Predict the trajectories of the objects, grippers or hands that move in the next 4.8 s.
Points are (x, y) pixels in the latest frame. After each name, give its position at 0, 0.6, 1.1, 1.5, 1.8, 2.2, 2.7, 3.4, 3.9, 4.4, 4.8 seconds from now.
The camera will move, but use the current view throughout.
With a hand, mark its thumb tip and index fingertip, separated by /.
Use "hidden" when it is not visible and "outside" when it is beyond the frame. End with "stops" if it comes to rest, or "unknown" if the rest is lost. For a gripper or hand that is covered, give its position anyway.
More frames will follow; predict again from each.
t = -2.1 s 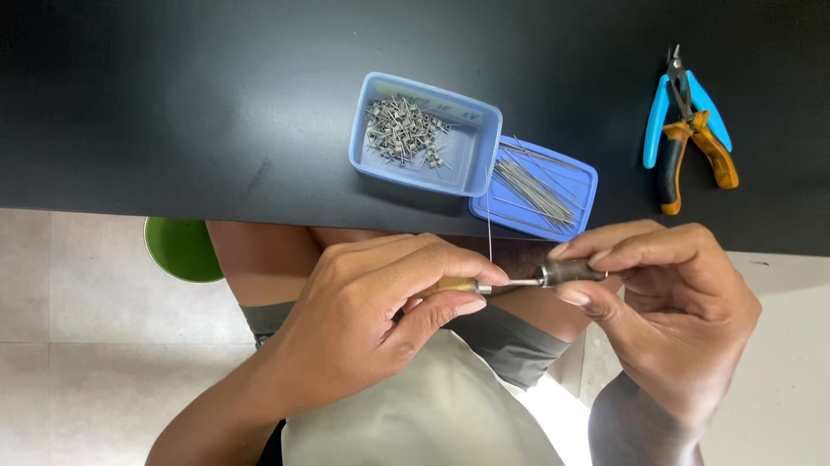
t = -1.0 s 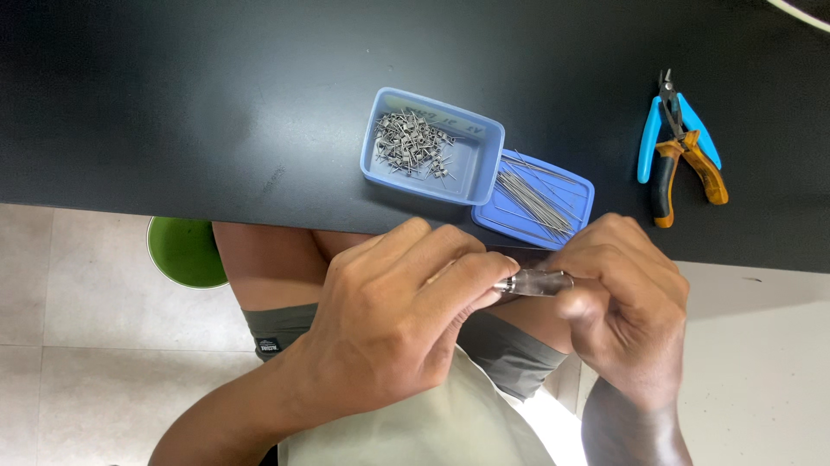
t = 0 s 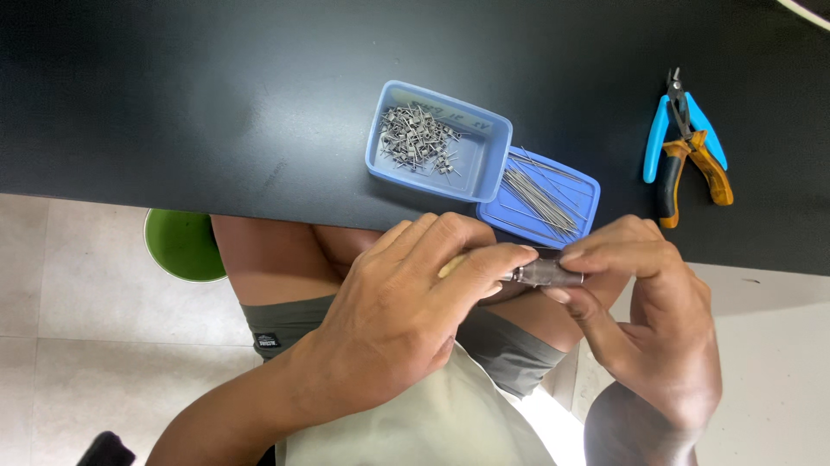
yellow-handled mandrel tool: (467, 268) (493, 275) (491, 275) (446, 239) (363, 158) (394, 205) (465, 300) (477, 293) (478, 296) (480, 322) (482, 326)
dark cylindrical winding tool: (552, 273) (556, 274) (556, 273) (559, 274) (644, 210) (640, 202) (637, 192) (636, 174) (645, 177) (651, 270) (651, 276)
thin metal wire: (521, 274) (523, 258) (524, 281) (502, 249) hidden hidden hidden hidden hidden hidden hidden
thin metal wire: hidden hidden hidden hidden hidden hidden hidden (544, 165) (545, 167) (560, 323) (548, 326)
left hand: (490, 265)/(523, 252) (489, 272)/(512, 263) (494, 265)/(508, 264) (484, 225)/(434, 218) (404, 115)/(348, 127) (422, 173)/(387, 180) (491, 307)/(499, 305) (496, 321)/(506, 296) (496, 322)/(506, 301) (522, 332)/(528, 336) (518, 350)/(522, 342)
right hand: (554, 291)/(579, 267) (569, 293)/(564, 268) (544, 288)/(554, 259) (548, 294)/(566, 259) (613, 200)/(586, 191) (550, 218)/(577, 205) (575, 206)/(579, 210) (577, 185)/(582, 183) (575, 179)/(578, 185) (590, 294)/(580, 296) (576, 301)/(565, 302)

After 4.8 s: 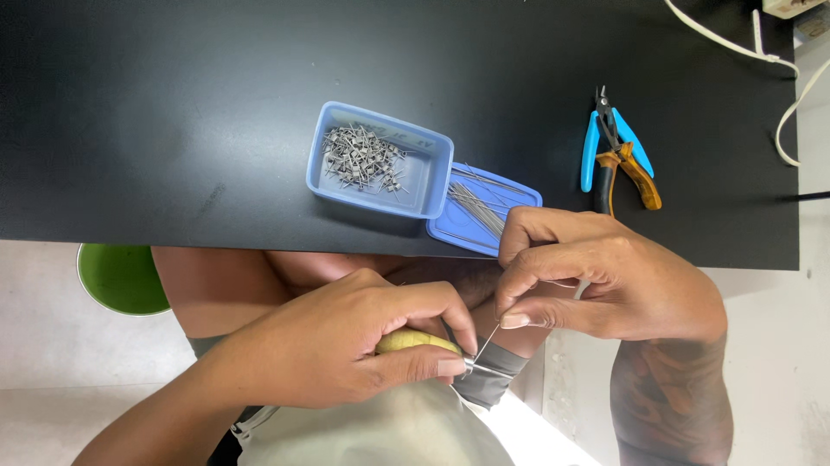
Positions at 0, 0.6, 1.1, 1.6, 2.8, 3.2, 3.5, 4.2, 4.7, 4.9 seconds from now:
yellow-handled mandrel tool: (425, 344) (412, 291) (419, 296) (437, 299) (448, 291) (430, 284) (425, 284) (405, 265) (279, 167) (337, 229)
dark cylindrical winding tool: (580, 283) (567, 281) (517, 299) (501, 296) (510, 289) (512, 289) (506, 290) (494, 285) hidden hidden
thin metal wire: (489, 339) (449, 237) (453, 246) (477, 321) (480, 288) (481, 303) (474, 297) (461, 283) hidden hidden
left hand: (459, 367)/(465, 358) (426, 303)/(454, 295) (437, 310)/(460, 291) (453, 300)/(457, 290) (444, 286)/(459, 290) (435, 284)/(479, 272) (424, 284)/(478, 275) (451, 275)/(406, 257) (319, 125)/(265, 140) (367, 197)/(334, 208)
right hand: (514, 313)/(505, 314) (551, 280)/(556, 288) (524, 323)/(553, 291) (520, 306)/(516, 299) (513, 302)/(535, 279) (513, 299)/(538, 287) (533, 299)/(512, 300) (490, 304)/(490, 275) (502, 228)/(512, 216) (488, 233)/(513, 209)

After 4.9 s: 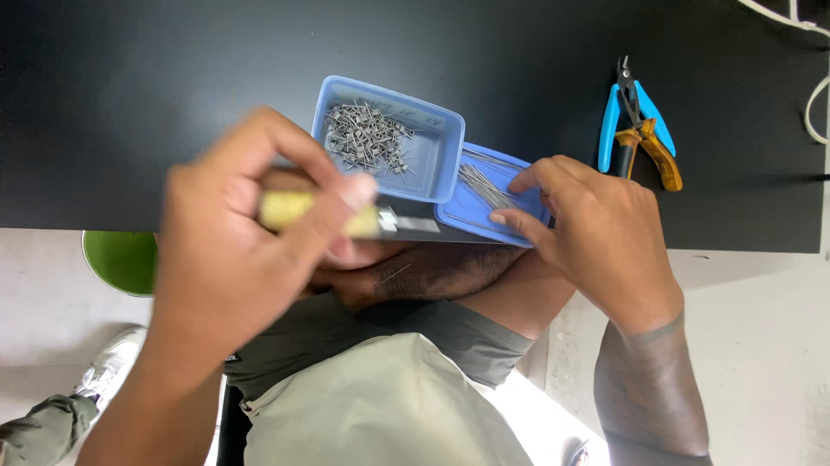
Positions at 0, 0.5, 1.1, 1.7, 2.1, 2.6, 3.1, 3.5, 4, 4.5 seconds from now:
yellow-handled mandrel tool: (337, 216) (403, 289) (406, 305) (420, 299) (416, 299) (404, 322) (415, 337) (386, 271) (398, 281) (413, 279)
dark cylindrical winding tool: hidden hidden hidden (586, 154) (579, 183) hidden hidden hidden (513, 272) (496, 271)
thin metal wire: hidden hidden hidden hidden (503, 222) (482, 300) (488, 300) (421, 206) (435, 216) (445, 313)
left hand: (370, 182)/(334, 194) (429, 287)/(422, 283) (437, 313)/(431, 304) (437, 325)/(451, 298) (437, 313)/(451, 300) (442, 332)/(446, 327) (443, 360)/(464, 353) (410, 281)/(433, 267) (420, 288)/(446, 273) (435, 284)/(445, 265)
right hand: (497, 216)/(524, 191) (506, 203)/(524, 199) (514, 182)/(523, 182) (513, 177)/(525, 173) (525, 216)/(535, 223) (477, 311)/(484, 309) (478, 317)/(481, 317) (544, 267)/(550, 263) (515, 285)/(552, 265) (505, 292)/(518, 256)

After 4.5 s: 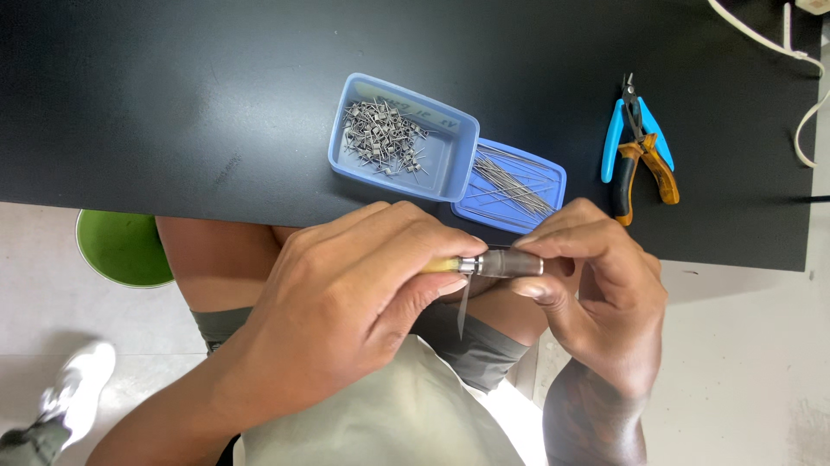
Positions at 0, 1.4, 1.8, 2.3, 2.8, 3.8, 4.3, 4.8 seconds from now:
yellow-handled mandrel tool: (438, 264) (468, 261) (438, 249) (436, 253) (421, 238) (406, 279) (432, 296) (432, 298)
dark cylindrical winding tool: (511, 264) (523, 259) (522, 258) (523, 264) (521, 257) (573, 187) (594, 158) (589, 164)
thin metal wire: (464, 300) (495, 282) (494, 272) (488, 273) (484, 249) hidden hidden hidden
left hand: (460, 269)/(470, 252) (452, 257)/(484, 248) (437, 253)/(487, 237) (441, 255)/(488, 243) (468, 245)/(416, 212) (449, 290)/(430, 267) (452, 327)/(465, 299) (452, 324)/(464, 302)
right hand: (520, 284)/(532, 251) (523, 262)/(547, 249) (517, 275)/(555, 248) (499, 288)/(531, 247) (514, 274)/(521, 247) (533, 191)/(541, 192) (532, 181)/(542, 183) (510, 208)/(535, 166)

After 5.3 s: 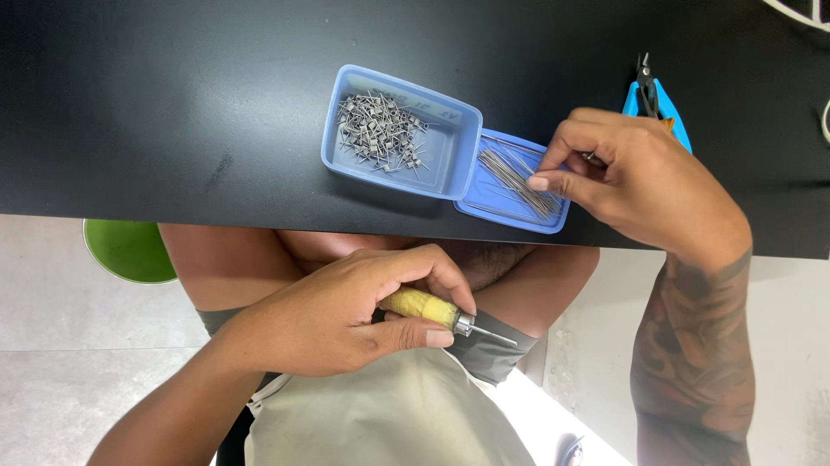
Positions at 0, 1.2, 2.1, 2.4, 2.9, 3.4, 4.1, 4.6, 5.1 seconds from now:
yellow-handled mandrel tool: (429, 308) (431, 303) (434, 340) (452, 308) (425, 273) (438, 273) (433, 262) (439, 261) (437, 255)
dark cylindrical winding tool: (593, 159) (613, 178) (585, 186) (575, 189) (545, 269) (520, 274) (519, 267) (525, 268) (525, 262)
thin metal wire: hidden (524, 225) (513, 299) (493, 254) (465, 210) (489, 256) (476, 303) (485, 295) (488, 282)
left hand: (450, 336)/(465, 315) (452, 321)/(469, 308) (466, 360)/(491, 356) (462, 316)/(487, 308) (439, 285)/(471, 269) (461, 282)/(473, 262) (441, 254)/(490, 257) (441, 260)/(493, 254) (429, 260)/(493, 247)
right hand: (532, 183)/(547, 186) (550, 210)/(558, 217) (506, 325)/(507, 322) (531, 247)/(536, 160) (542, 288)/(579, 257) (521, 292)/(546, 258) (550, 274)/(538, 276) (550, 281)/(537, 267) (538, 285)/(525, 244)

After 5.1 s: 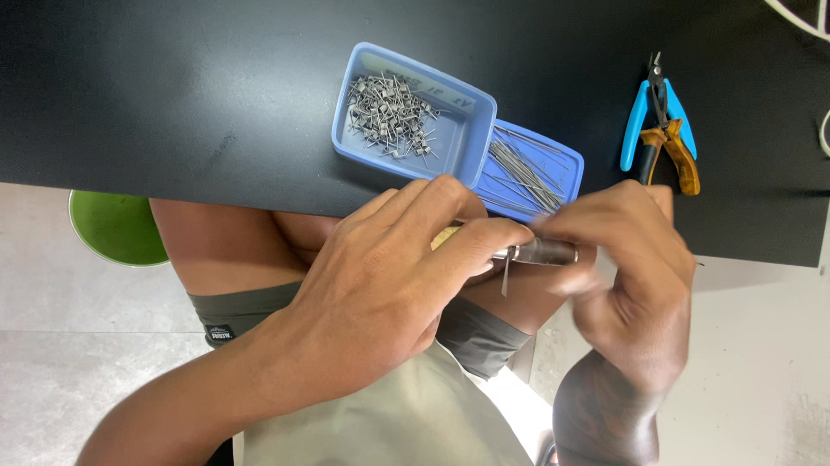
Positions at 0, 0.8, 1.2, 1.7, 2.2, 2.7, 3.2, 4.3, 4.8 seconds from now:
yellow-handled mandrel tool: (456, 239) (480, 249) (429, 205) (340, 135) (433, 277) (449, 276) (450, 275) (449, 291) (448, 290)
dark cylindrical winding tool: (545, 251) (552, 252) (544, 246) (584, 201) (616, 165) (630, 156) (631, 148) hidden hidden
thin metal wire: (507, 269) (521, 250) (486, 223) hidden hidden hidden hidden hidden hidden
thin metal wire: hidden hidden hidden hidden hidden (543, 143) (536, 138) (525, 161) (537, 295)
left hand: (447, 245)/(517, 233) (480, 242)/(501, 238) (474, 182)/(415, 177) (382, 80)/(320, 92) (468, 287)/(463, 271) (477, 302)/(488, 283) (477, 299)/(487, 283) (471, 313)/(485, 301) (478, 311)/(484, 300)
right hand: (560, 273)/(542, 234) (544, 273)/(544, 245) (548, 269)/(580, 250) (528, 202)/(561, 170) (550, 175)/(566, 181) (562, 170)/(566, 166) (559, 160)/(560, 158) (551, 159)/(551, 148) (561, 288)/(548, 274)

